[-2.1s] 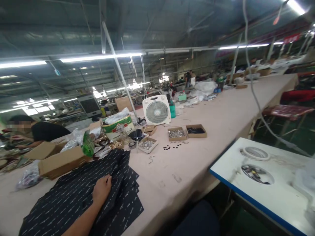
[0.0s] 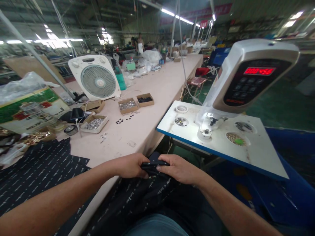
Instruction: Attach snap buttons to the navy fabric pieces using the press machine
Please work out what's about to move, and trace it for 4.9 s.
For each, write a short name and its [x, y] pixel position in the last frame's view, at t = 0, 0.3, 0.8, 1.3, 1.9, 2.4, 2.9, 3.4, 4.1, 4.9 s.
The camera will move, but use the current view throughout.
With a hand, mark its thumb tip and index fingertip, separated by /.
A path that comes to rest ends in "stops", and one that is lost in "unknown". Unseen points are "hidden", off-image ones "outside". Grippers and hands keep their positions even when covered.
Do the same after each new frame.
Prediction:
navy patterned fabric piece: [148, 195] [144, 195] [134, 196] [135, 194] [134, 187] [152, 160] [157, 159] [160, 159] [162, 215] [165, 227]
small snap button part: hidden hidden hidden hidden hidden hidden [131, 117] [129, 117] [161, 185] [163, 194]
left hand: [146, 179]/[147, 178] [153, 172]/[154, 174] [139, 182]/[145, 178] [142, 175]/[145, 175] [137, 174]/[142, 172] [146, 163]/[148, 163] unknown
right hand: [158, 168]/[159, 171] [157, 165]/[157, 167] [151, 163]/[153, 168] [147, 169]/[149, 171] [141, 163]/[144, 165] [138, 143]/[139, 139] [131, 118]/[131, 118] [131, 118]/[131, 120] [162, 190]/[162, 184] [167, 201]/[161, 189]

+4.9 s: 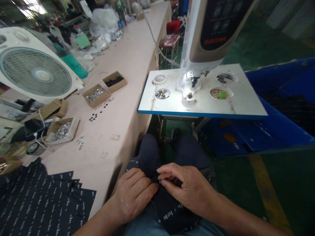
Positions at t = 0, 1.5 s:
navy patterned fabric piece: [167, 208] [156, 197]
left hand: [151, 191]/[158, 189] [158, 194]/[152, 190]

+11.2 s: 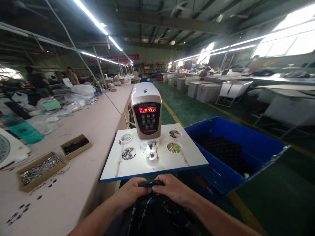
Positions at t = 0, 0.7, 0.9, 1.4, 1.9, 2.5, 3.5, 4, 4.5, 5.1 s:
navy patterned fabric piece: [155, 213] [150, 172] [150, 172] [150, 175] [150, 177] [150, 175] hidden hidden hidden hidden
left hand: [154, 191]/[152, 192] [152, 155]/[152, 156] [151, 154]/[152, 155] [151, 152]/[150, 155] [149, 154]/[147, 154] [149, 154]/[147, 153] unknown
right hand: [153, 190]/[154, 190] [152, 149]/[154, 152] [152, 148]/[155, 152] [153, 148]/[153, 151] [153, 148]/[153, 148] [153, 148]/[154, 148] unknown

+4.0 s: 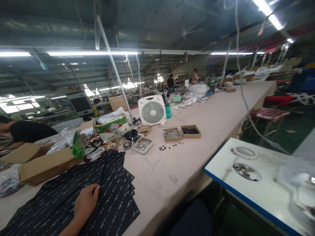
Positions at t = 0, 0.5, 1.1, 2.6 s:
navy patterned fabric piece: [79, 193] [104, 211] outside outside
left hand: [99, 186]/[98, 187] [139, 209]/[143, 205] [185, 200]/[183, 169] [203, 229]/[206, 232]

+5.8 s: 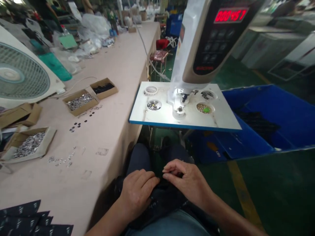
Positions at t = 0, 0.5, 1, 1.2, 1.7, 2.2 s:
navy patterned fabric piece: [162, 200] [165, 203] [161, 204] [160, 203] [159, 204] [159, 206]
left hand: [151, 182]/[159, 180] [151, 188]/[160, 187] [148, 187]/[158, 185] [150, 185]/[157, 185] [160, 186]/[156, 185] [162, 195]/[157, 190]
right hand: [165, 175]/[164, 171] [166, 180]/[162, 172] [167, 182]/[160, 179] [166, 203]/[160, 176] [166, 183]/[156, 170] [167, 188]/[157, 171]

